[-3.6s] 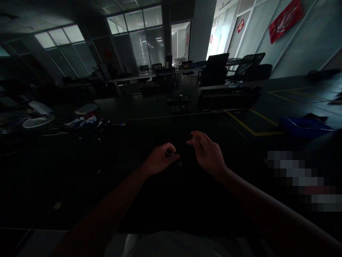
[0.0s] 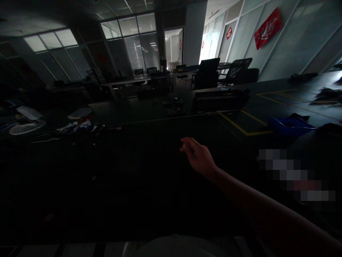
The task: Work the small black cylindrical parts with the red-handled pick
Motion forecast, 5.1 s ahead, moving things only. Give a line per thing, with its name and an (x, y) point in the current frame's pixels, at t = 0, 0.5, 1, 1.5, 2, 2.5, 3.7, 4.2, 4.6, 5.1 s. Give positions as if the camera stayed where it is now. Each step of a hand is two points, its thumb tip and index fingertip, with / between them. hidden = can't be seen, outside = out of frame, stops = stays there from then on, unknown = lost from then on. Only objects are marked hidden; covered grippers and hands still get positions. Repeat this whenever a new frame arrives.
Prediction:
red-handled pick: (185, 146) (187, 143) (199, 148) (188, 150) (189, 152) (189, 152) (192, 145) (189, 150) (186, 151) (187, 152)
small black cylindrical part: hidden (43, 167) (174, 151) (172, 160) (173, 160) (174, 163) (175, 160) (172, 158) (169, 157) (171, 160)
right hand: (185, 145)/(180, 140) (188, 143)/(184, 136) (200, 137)/(198, 141) (189, 146)/(188, 145) (186, 150)/(187, 151) (188, 145)/(188, 149) (196, 134)/(193, 141) (186, 144)/(192, 150) (185, 150)/(184, 149) (187, 146)/(182, 146)

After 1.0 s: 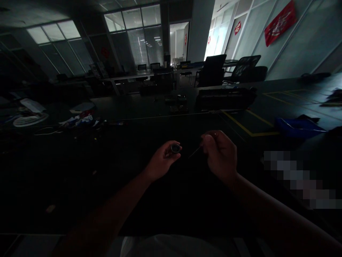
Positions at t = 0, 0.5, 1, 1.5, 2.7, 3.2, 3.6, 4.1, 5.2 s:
red-handled pick: (201, 146) (191, 149) (191, 151) (192, 150) (195, 143) (192, 148) (188, 149) stops
small black cylindrical part: (175, 148) (174, 157) (174, 158) (175, 161) (176, 158) (173, 156) (170, 154) (172, 157) (173, 159)
left hand: (179, 156)/(178, 146) (179, 163)/(180, 152) (179, 164)/(181, 153) (180, 166)/(182, 155) (180, 164)/(183, 153) (178, 161)/(179, 150) (175, 160)/(176, 149) (176, 162)/(178, 152) (177, 163)/(179, 153)
right hand: (204, 135)/(201, 139) (192, 144)/(190, 143) (188, 148)/(189, 149) (191, 143)/(190, 148) (199, 133)/(195, 139) (189, 142)/(194, 148) (187, 149)/(186, 147) (189, 144)/(184, 144) (189, 147)/(188, 147)

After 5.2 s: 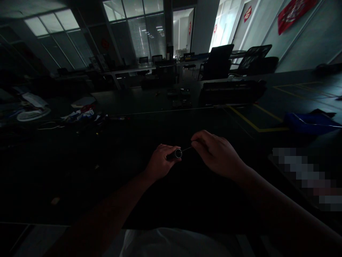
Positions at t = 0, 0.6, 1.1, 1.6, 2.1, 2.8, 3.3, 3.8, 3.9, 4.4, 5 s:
red-handled pick: (193, 146) (192, 144) (196, 139) (193, 144) (193, 146) (192, 139) (193, 139) (191, 146) stops
left hand: (179, 159)/(181, 148) (178, 156)/(179, 146) (176, 154)/(178, 143) (177, 156)/(178, 144) (176, 155)/(177, 145) (176, 155)/(178, 144) (175, 153)/(177, 143) (176, 154)/(177, 144) (176, 155)/(177, 144) (177, 157)/(179, 146) (176, 157)/(178, 147)
right hand: (193, 143)/(191, 143) (193, 141)/(192, 141) (201, 128)/(199, 136) (192, 138)/(192, 143) (193, 137)/(188, 139) (196, 133)/(193, 136) (198, 132)/(195, 135) (189, 139)/(200, 150) (188, 141)/(197, 148) (192, 138)/(191, 143) (193, 138)/(188, 134)

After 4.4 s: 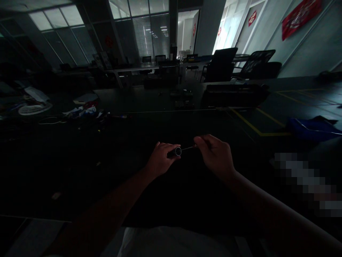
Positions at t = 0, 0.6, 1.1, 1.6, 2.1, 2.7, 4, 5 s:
right hand: (196, 138)/(194, 143) (197, 139)/(192, 135) (205, 130)/(201, 137) (201, 134)/(198, 138) (198, 134)/(205, 148) (195, 137)/(199, 146) (195, 140)/(195, 142) (205, 131)/(201, 137)

